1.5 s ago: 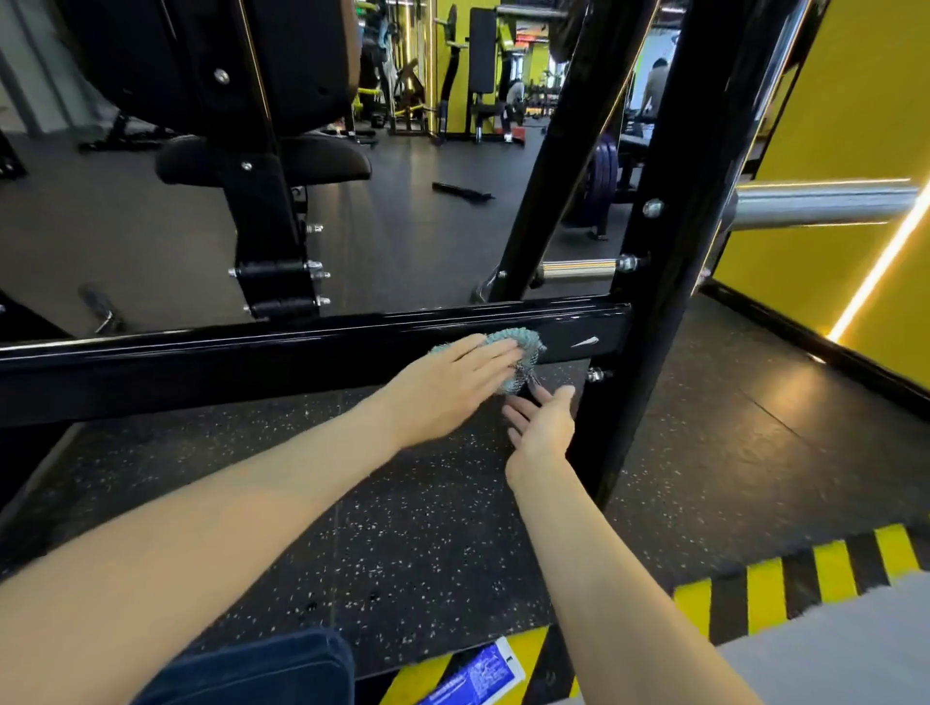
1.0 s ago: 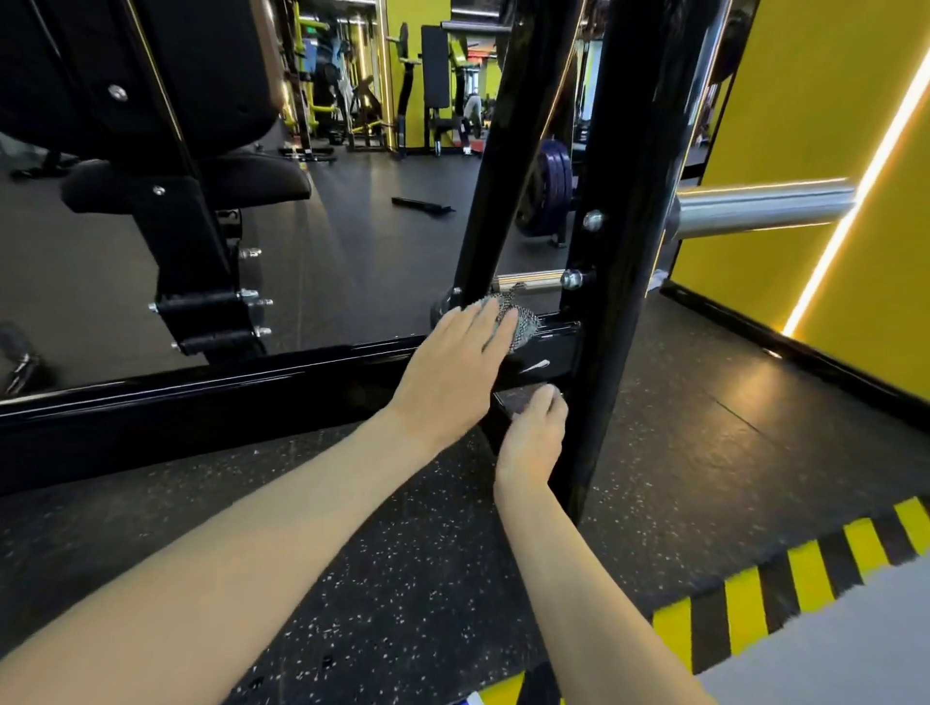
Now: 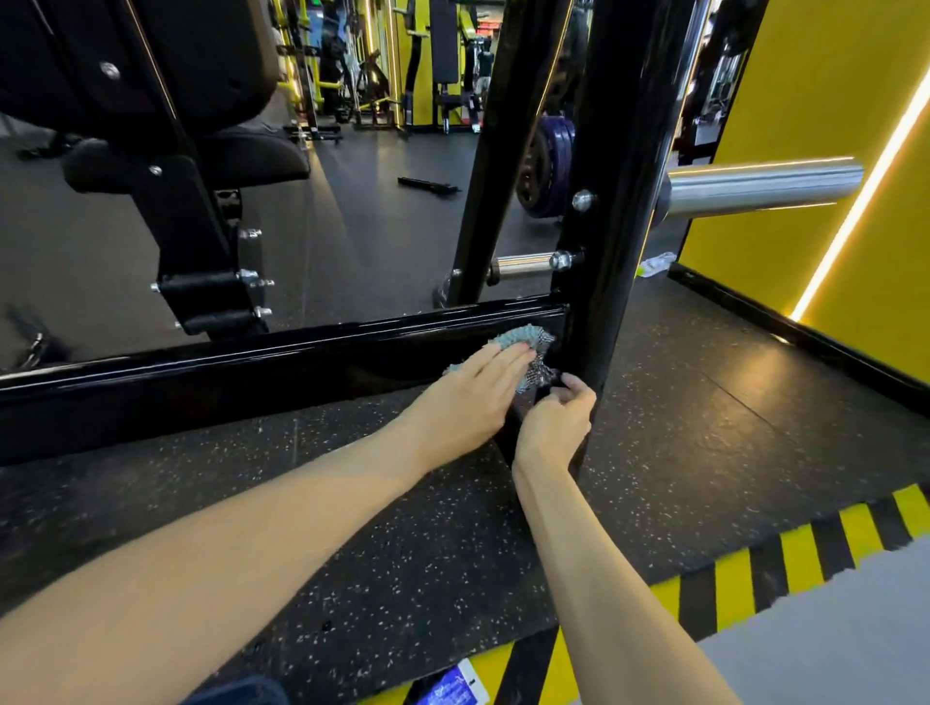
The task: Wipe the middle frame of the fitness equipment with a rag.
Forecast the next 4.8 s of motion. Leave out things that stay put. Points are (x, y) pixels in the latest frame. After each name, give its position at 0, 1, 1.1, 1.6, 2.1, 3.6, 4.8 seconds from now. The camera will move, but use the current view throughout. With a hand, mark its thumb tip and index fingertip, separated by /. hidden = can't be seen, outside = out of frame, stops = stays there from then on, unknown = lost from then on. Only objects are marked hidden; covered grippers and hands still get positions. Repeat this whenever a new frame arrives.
teal cleaning rag: (520, 350) (503, 351) (533, 339) (524, 350) (553, 328) (559, 314) (222, 417)
left hand: (497, 395)/(527, 354) (488, 390)/(529, 347) (528, 388)/(569, 344) (507, 381)/(550, 346) (535, 372)/(575, 336) (530, 357)/(583, 325) (139, 445)/(207, 424)
right hand: (554, 406)/(560, 376) (552, 422)/(562, 376) (549, 425)/(562, 375) (551, 437)/(561, 377) (557, 437)/(568, 376) (577, 439)/(616, 379) (371, 434)/(410, 392)

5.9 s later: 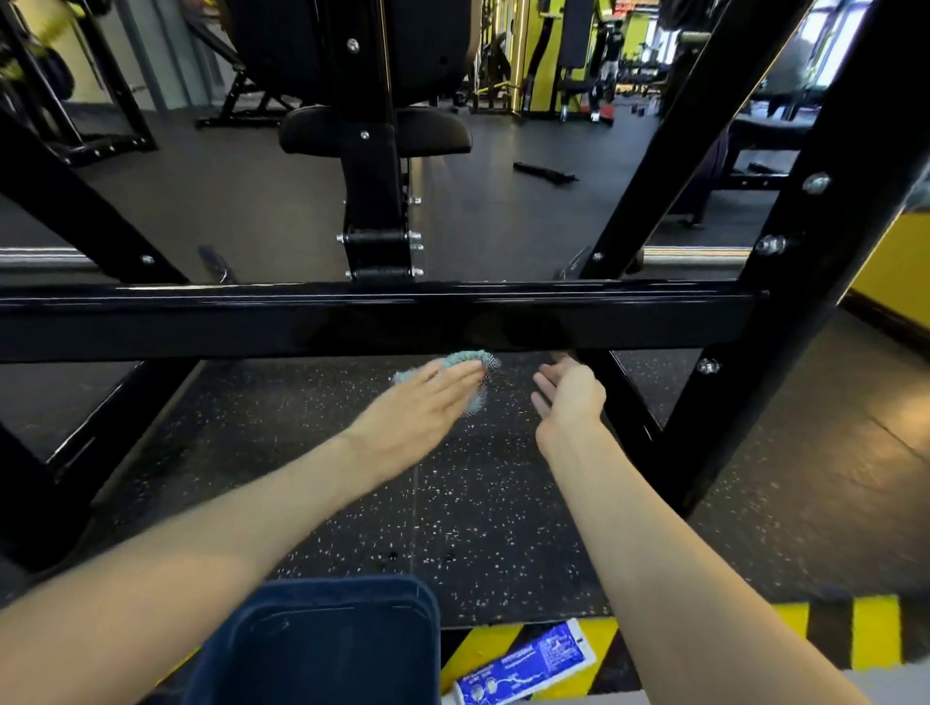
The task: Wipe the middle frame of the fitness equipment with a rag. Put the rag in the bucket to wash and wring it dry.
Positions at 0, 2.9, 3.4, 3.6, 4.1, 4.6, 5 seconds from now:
teal cleaning rag: (462, 372) hidden hidden hidden (328, 457) (332, 499) (309, 599)

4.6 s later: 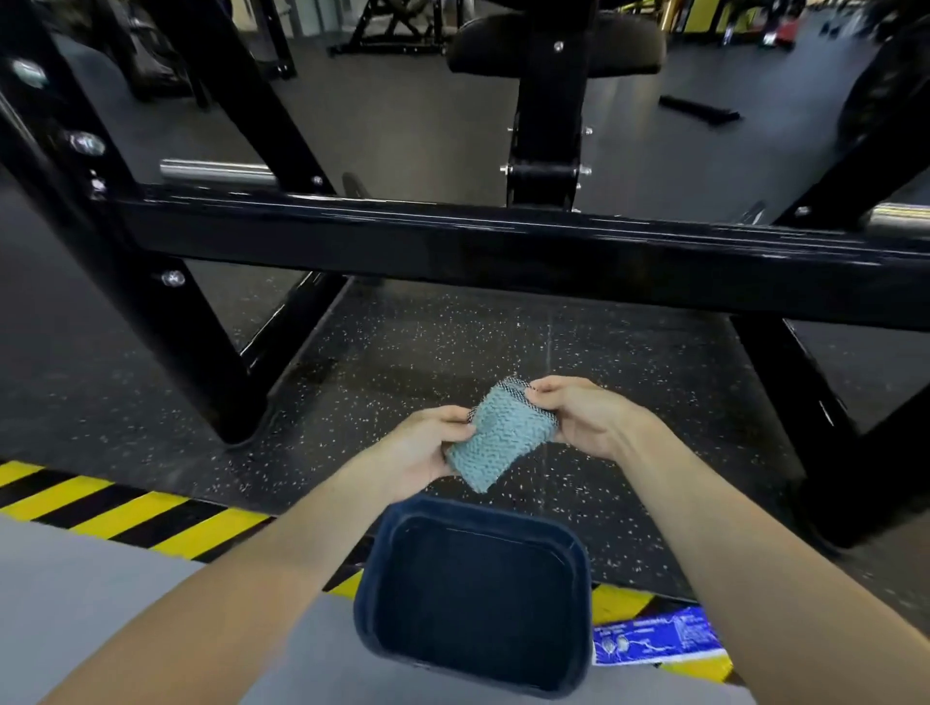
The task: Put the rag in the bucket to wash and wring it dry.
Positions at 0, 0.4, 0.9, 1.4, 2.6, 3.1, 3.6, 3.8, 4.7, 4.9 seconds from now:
teal cleaning rag: (500, 435) (481, 523) (488, 606) (474, 609) (476, 610) (480, 597) (483, 584) (468, 587) (491, 598) (480, 596)
left hand: (472, 432)/(487, 425) (455, 502)/(460, 500) (437, 566)/(445, 565) (436, 580)/(443, 554) unknown
right hand: (522, 401)/(516, 397) (507, 503)/(498, 508) (535, 570)/(542, 551) (503, 572)/(495, 567) (475, 602)/(463, 589) unknown

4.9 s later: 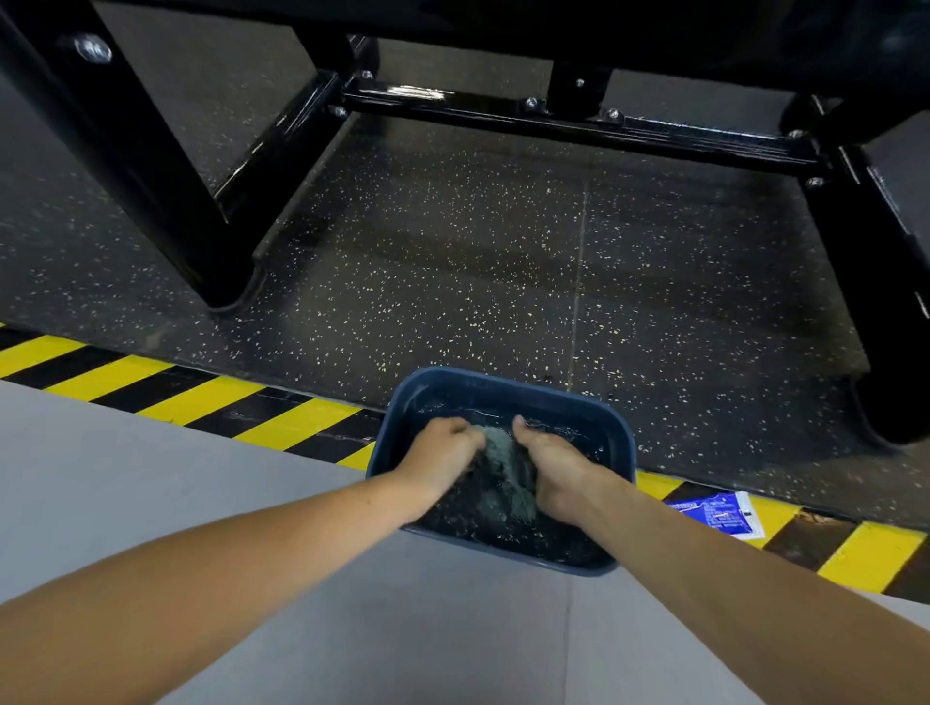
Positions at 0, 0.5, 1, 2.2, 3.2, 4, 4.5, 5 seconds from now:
teal cleaning rag: (503, 471) (517, 423) hidden (473, 484) (496, 436) (490, 436) (508, 448) (522, 448)
left hand: (482, 437)/(487, 448) (541, 419)/(545, 419) (471, 396)/(481, 407) (448, 461)/(467, 447) (479, 397)/(487, 404) (471, 393)/(486, 398) (502, 388)/(500, 388) (528, 482)/(535, 435)
right hand: (509, 414)/(483, 444) (507, 442)/(490, 447) (508, 440)/(496, 452) (485, 523)/(495, 487) (485, 460)/(476, 453) (478, 478)/(484, 482) (485, 486)/(467, 497) (520, 378)/(475, 436)

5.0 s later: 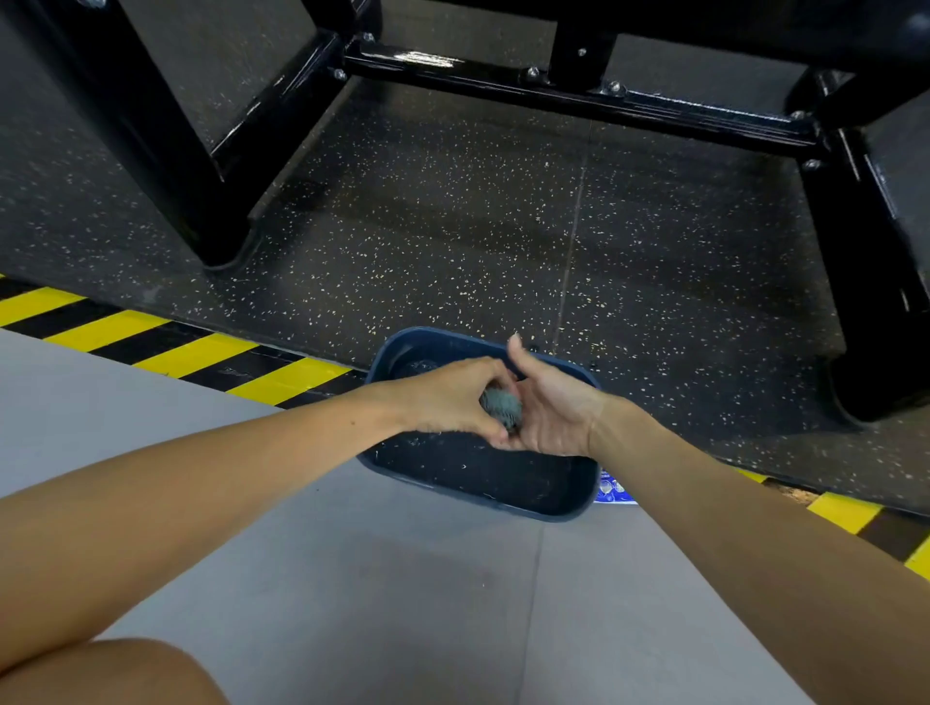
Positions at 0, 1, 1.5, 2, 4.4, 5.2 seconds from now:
teal cleaning rag: (500, 406) (475, 405) (487, 415) hidden hidden (461, 410)
left hand: (503, 437)/(514, 394) (465, 438)/(462, 421) (466, 433)/(469, 433) (472, 384)/(473, 380) (469, 377)/(470, 376) (445, 451)/(458, 461)
right hand: (501, 339)/(456, 393) (472, 441)/(453, 362) (492, 409)/(493, 407) (470, 446)/(506, 431) (463, 443)/(487, 417) (484, 428)/(447, 374)

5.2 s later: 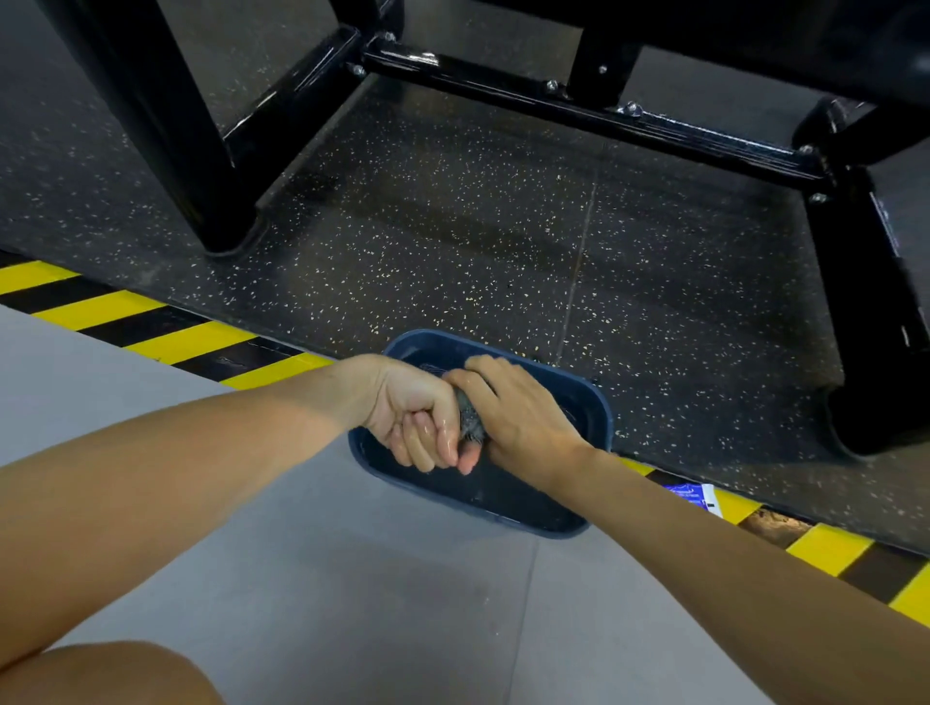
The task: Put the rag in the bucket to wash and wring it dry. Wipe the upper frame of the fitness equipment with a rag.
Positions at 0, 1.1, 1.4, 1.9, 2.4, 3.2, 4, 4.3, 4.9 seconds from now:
teal cleaning rag: (466, 417) hidden hidden hidden (451, 388) hidden hidden hidden hidden
left hand: (449, 459)/(463, 470) (437, 405)/(451, 399) (473, 384)/(461, 397) (465, 378)/(457, 390) (415, 368)/(433, 358) unknown
right hand: (486, 437)/(454, 379) (472, 454)/(497, 431) (472, 456)/(506, 432) (456, 454)/(494, 432) (470, 427)/(485, 406) unknown

